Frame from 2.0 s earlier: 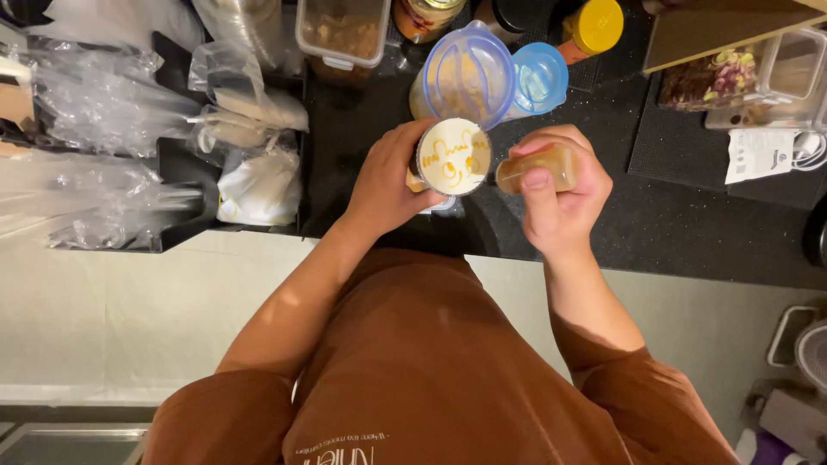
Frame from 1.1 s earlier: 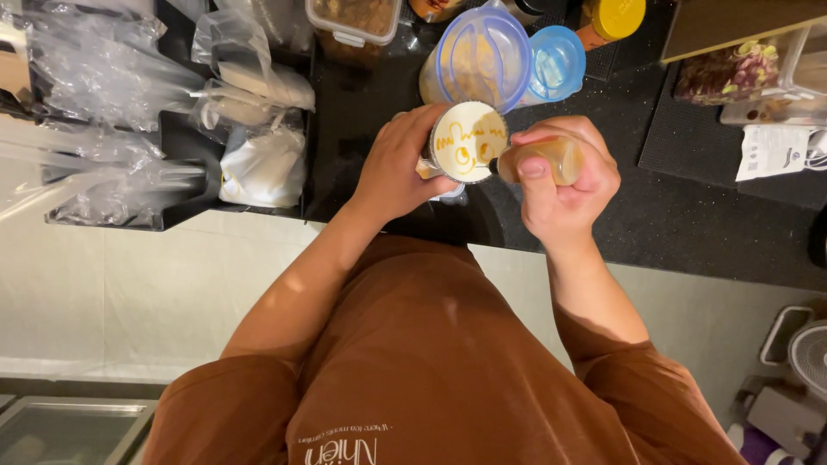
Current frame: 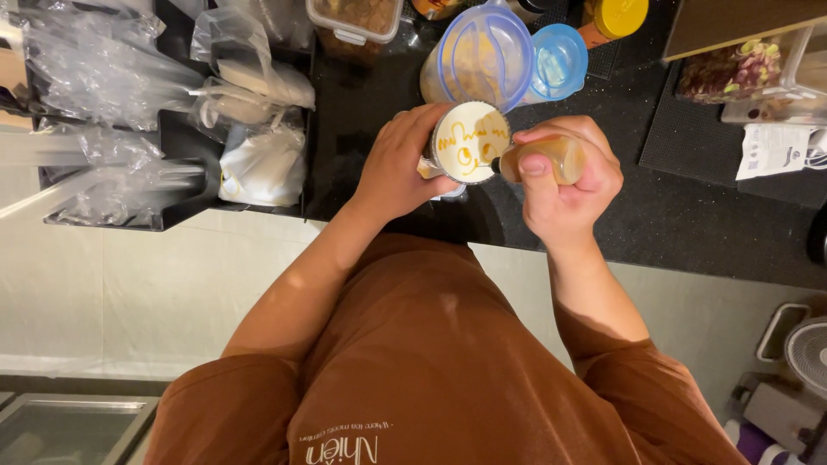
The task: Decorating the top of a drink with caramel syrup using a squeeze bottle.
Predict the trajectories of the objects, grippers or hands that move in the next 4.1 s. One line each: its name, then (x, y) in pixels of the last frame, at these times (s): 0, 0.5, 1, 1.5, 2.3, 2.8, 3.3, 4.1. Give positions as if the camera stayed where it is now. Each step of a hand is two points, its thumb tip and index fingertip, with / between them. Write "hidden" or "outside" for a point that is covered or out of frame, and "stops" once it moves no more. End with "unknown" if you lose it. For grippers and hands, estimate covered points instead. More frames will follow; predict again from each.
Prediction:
caramel syrup squeeze bottle: (543, 160) (544, 163) (547, 166) (549, 165) (555, 165) (558, 161) (580, 145) (581, 149)
right hand: (522, 149)/(524, 138) (520, 152)/(525, 141) (522, 153)/(528, 144) (526, 154)/(530, 146) (529, 151)/(535, 145) (534, 148)/(540, 140) (600, 131)/(573, 125) (589, 147)/(567, 127)

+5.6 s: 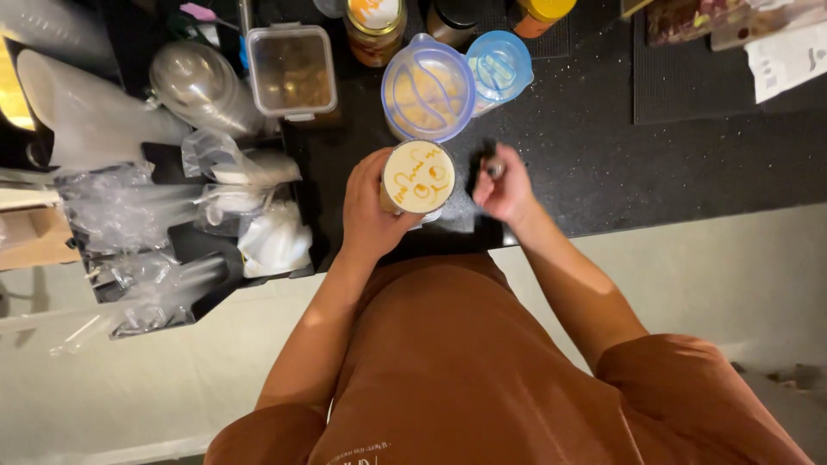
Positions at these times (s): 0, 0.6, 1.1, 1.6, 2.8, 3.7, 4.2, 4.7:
cup of foam-topped drink: (417, 177) (421, 181) (408, 193) (408, 193) (427, 192) (430, 196) stops
caramel syrup squeeze bottle: (494, 168) (499, 164) (548, 131) (536, 149) (499, 178) stops
right hand: (504, 140)/(488, 160) (520, 147)/(492, 154) (572, 115)/(532, 118) (560, 136)/(530, 136) (486, 174)/(488, 156) (467, 166)/(476, 154) (466, 169)/(476, 155) (471, 164)/(479, 150)

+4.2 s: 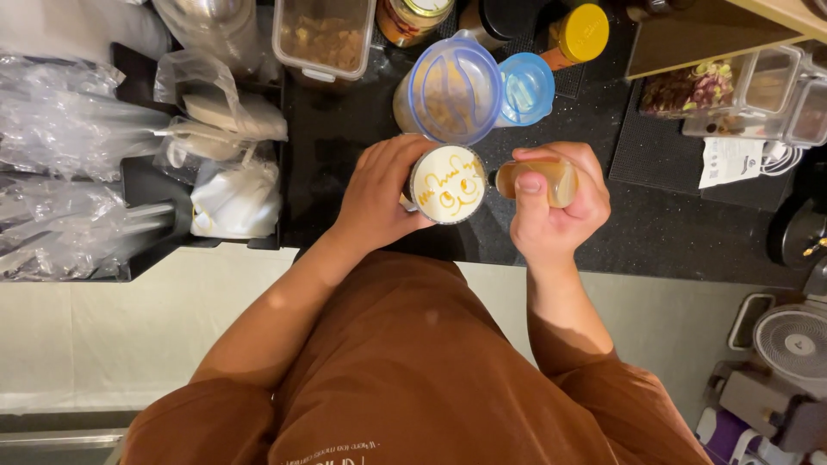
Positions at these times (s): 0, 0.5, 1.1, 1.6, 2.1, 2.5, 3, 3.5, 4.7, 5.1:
caramel syrup squeeze bottle: (538, 181) (542, 178) (544, 175) (560, 175) (549, 181) (541, 180) stops
right hand: (521, 165)/(523, 153) (526, 162)/(526, 149) (533, 160)/(533, 147) (560, 166)/(549, 150) (551, 176)/(539, 157) (534, 169)/(530, 156) (532, 168)/(528, 157) (536, 166)/(531, 155) (549, 181)/(539, 161) (540, 178)/(531, 160)

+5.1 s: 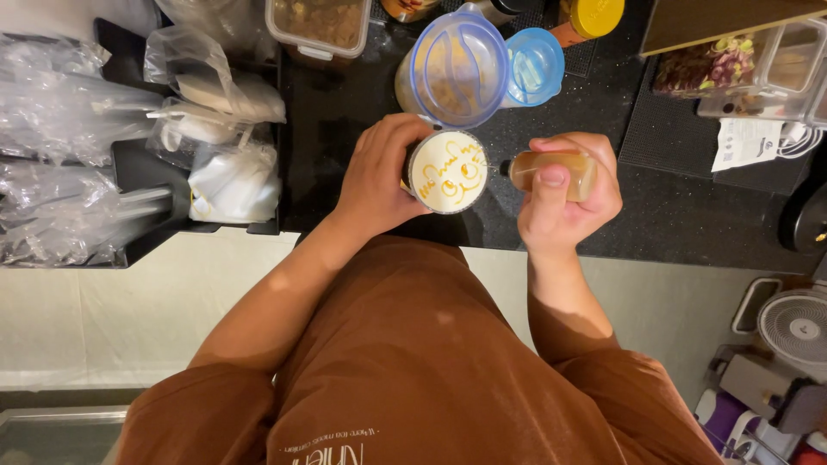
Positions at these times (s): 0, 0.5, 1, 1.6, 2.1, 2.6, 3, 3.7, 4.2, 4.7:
caramel syrup squeeze bottle: (552, 174) (547, 174) (551, 174) (553, 172) (589, 167) (555, 156) (552, 157) (553, 156) (584, 134) (560, 185)
left hand: (442, 196)/(428, 130) (439, 208)/(432, 131) (441, 207)/(431, 132) (441, 207)/(430, 132) (437, 210)/(430, 131) (434, 213)/(435, 130) (435, 212)/(436, 131) (435, 214)/(435, 132) (430, 213)/(438, 130) (440, 200)/(420, 125)
right hand: (549, 166)/(539, 147) (539, 164)/(535, 147) (540, 161)/(537, 146) (546, 158)/(540, 146) (617, 170)/(581, 134) (562, 150)/(546, 134) (551, 147)/(539, 134) (555, 143)/(542, 132) (621, 123)/(577, 112) (556, 191)/(545, 161)

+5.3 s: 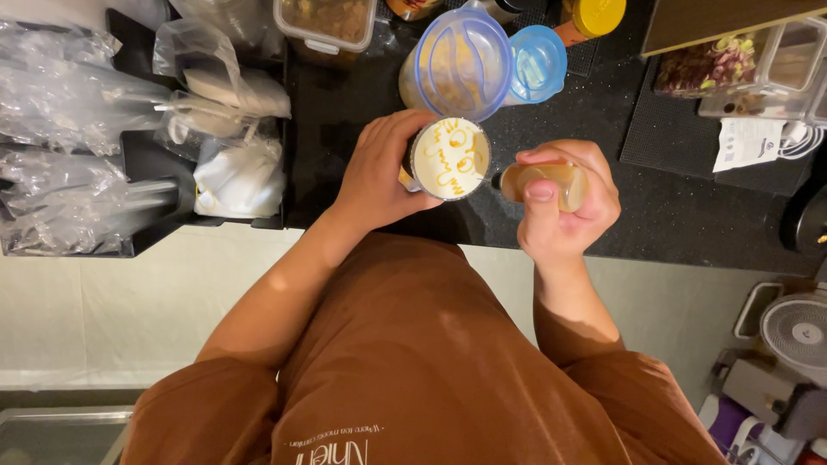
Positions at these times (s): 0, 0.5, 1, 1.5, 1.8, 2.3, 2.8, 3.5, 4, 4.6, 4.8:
caramel syrup squeeze bottle: (543, 185) (536, 185) (534, 184) (536, 187) (535, 189) (536, 191) (552, 199) (536, 193) (528, 195) stops
right hand: (532, 179)/(527, 160) (518, 177)/(518, 158) (515, 174)/(519, 157) (515, 178)/(518, 163) (515, 180)/(519, 165) (515, 184)/(519, 167) (548, 201)/(538, 169) (518, 192)/(524, 163) (504, 188)/(515, 167) (500, 193)/(510, 170) (500, 194)/(511, 172)

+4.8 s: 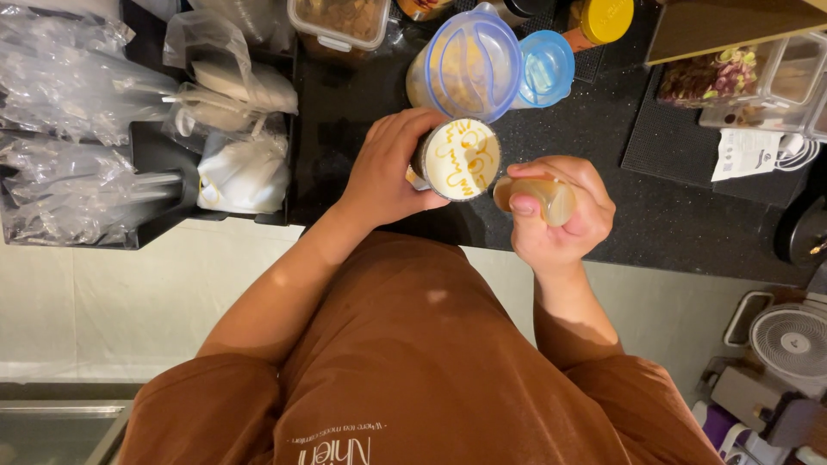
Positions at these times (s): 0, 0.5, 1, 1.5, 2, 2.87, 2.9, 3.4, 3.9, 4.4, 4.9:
caramel syrup squeeze bottle: (536, 198) (544, 202) (565, 175) (555, 178) (551, 185) (567, 179) (571, 179) (574, 157) (573, 150) (581, 151) (551, 133)
left hand: (448, 193)/(440, 121) (447, 193)/(438, 120) (450, 193)/(441, 120) (450, 196)/(442, 122) (450, 194)/(442, 122) (447, 197)/(440, 121) (447, 198)/(440, 121) (469, 207)/(439, 120) (431, 205)/(443, 122) (446, 198)/(440, 115) (439, 201)/(437, 124)
right hand: (511, 192)/(521, 170) (525, 200)/(526, 174) (564, 175)/(551, 152) (540, 170)/(537, 156) (528, 176)/(535, 162) (558, 169)/(550, 155) (563, 169)/(553, 154) (624, 143)/(571, 139) (619, 130)/(565, 131) (624, 141)/(572, 129) (557, 142)/(528, 106)

